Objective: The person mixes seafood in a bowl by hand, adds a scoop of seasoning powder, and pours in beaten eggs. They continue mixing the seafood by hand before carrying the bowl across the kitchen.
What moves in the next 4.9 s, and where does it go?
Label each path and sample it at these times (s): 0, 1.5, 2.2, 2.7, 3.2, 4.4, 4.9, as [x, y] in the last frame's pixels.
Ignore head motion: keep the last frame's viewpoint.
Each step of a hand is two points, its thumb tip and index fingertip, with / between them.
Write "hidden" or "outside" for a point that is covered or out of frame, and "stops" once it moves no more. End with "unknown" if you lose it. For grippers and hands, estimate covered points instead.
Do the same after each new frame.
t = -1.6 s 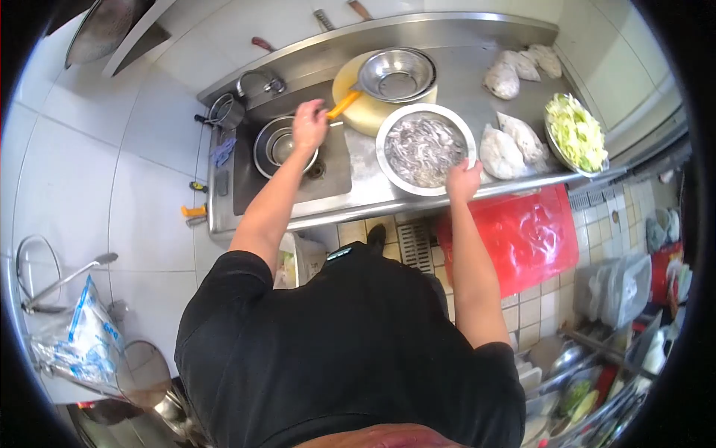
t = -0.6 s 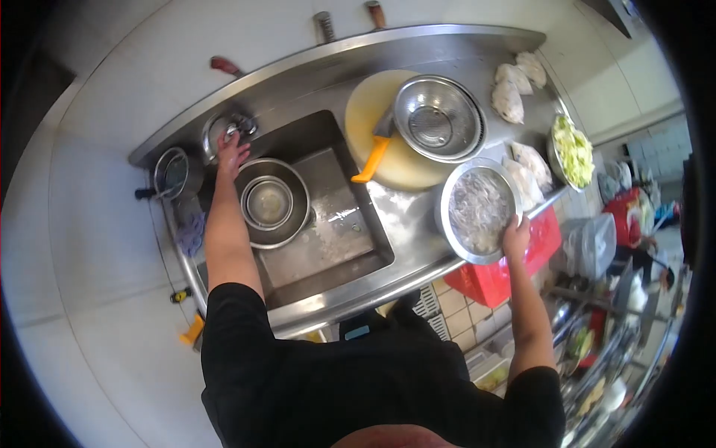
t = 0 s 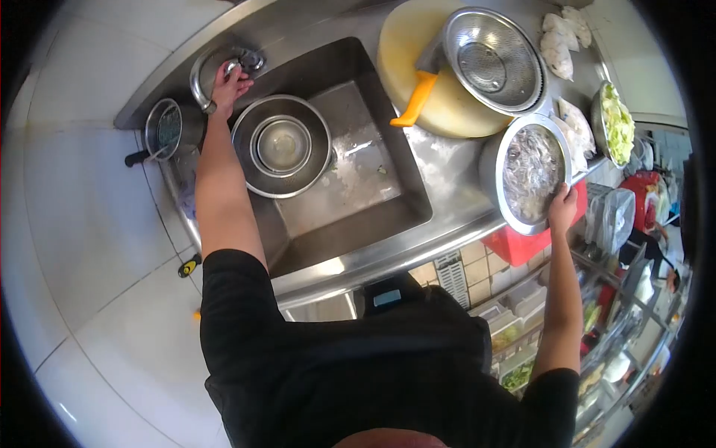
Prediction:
left hand: [239, 67]/[233, 63] [264, 103]/[263, 107] [243, 107]/[248, 104] [269, 135]/[264, 133] [263, 117]/[265, 110] [225, 75]/[232, 83] [239, 67]/[233, 59]

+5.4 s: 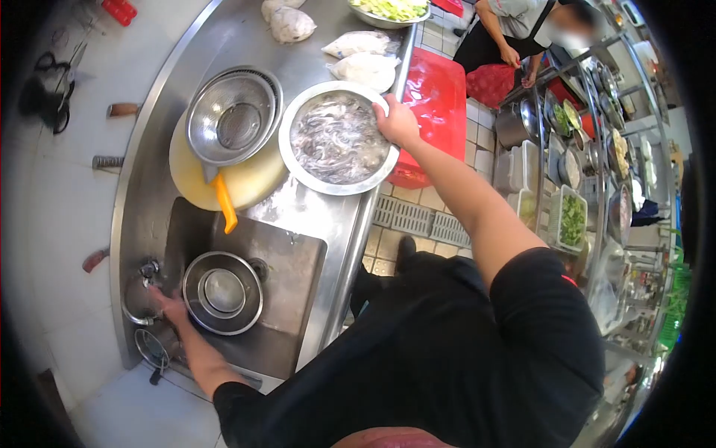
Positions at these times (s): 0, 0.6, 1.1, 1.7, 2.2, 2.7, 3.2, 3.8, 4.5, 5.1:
steel bowl of seafood: [339, 138] [350, 140] [338, 140] [338, 141] [360, 154] [389, 133] [386, 121] [387, 118] stops
left hand: [174, 291]/[156, 285] [295, 188]/[291, 193] [292, 158]/[279, 166] [295, 167]/[290, 162] [314, 183]/[311, 178] [341, 150]/[337, 143] [336, 137]/[322, 128] [338, 100]/[322, 109] unknown
right hand: [376, 107]/[385, 101] [384, 139]/[380, 138] [385, 153]/[385, 161] [383, 136]/[380, 129] [407, 149]/[402, 140] [433, 139]/[428, 127] [434, 126]/[429, 117] [430, 104]/[437, 97] stops

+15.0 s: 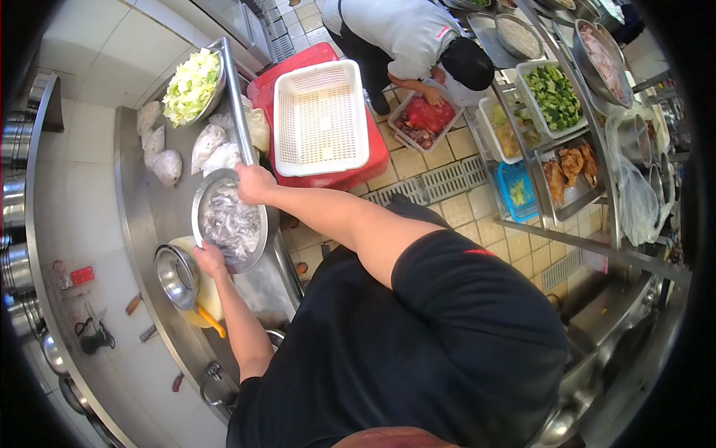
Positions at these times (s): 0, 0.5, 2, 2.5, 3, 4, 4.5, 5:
steel bowl of seafood: [229, 221] [230, 220] [230, 223] [229, 222] [231, 223] [248, 225] stops
left hand: [203, 239]/[201, 246] [203, 240]/[201, 245] [204, 245]/[202, 248] [204, 247]/[203, 248] [205, 248]/[201, 247] [218, 243]/[212, 241] stops
right hand: [244, 187]/[243, 176] [245, 185]/[243, 175] [244, 187]/[240, 179] [244, 185]/[241, 177] [246, 187]/[243, 177] [274, 194]/[270, 184] stops

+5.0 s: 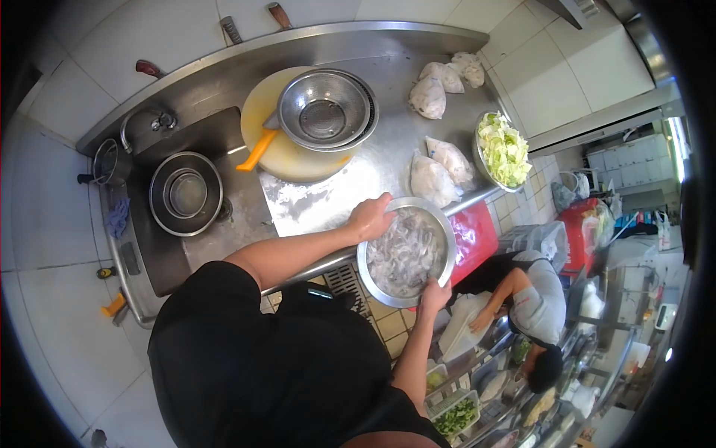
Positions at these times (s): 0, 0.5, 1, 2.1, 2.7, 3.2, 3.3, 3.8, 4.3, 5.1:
steel bowl of seafood: [406, 252] [406, 249] [410, 250] [455, 343] [514, 359] [559, 326] [563, 319] [590, 266] [602, 223] [601, 207]
left hand: [392, 215]/[388, 203] [392, 212]/[388, 200] [398, 213]/[392, 197] [455, 306]/[454, 301] [530, 333]/[534, 327] [572, 302]/[575, 298] [573, 294]/[575, 290] [592, 243]/[592, 238] [605, 202]/[604, 200] [600, 188]/[600, 188]
right hand: [431, 279]/[437, 270] [433, 278]/[437, 270] [438, 276]/[442, 270] [480, 362]/[475, 359] [516, 380]/[510, 377] [559, 350]/[554, 346] [565, 340]/[559, 337] [595, 281]/[591, 281] [605, 245]/[602, 241] [606, 224]/[603, 225]

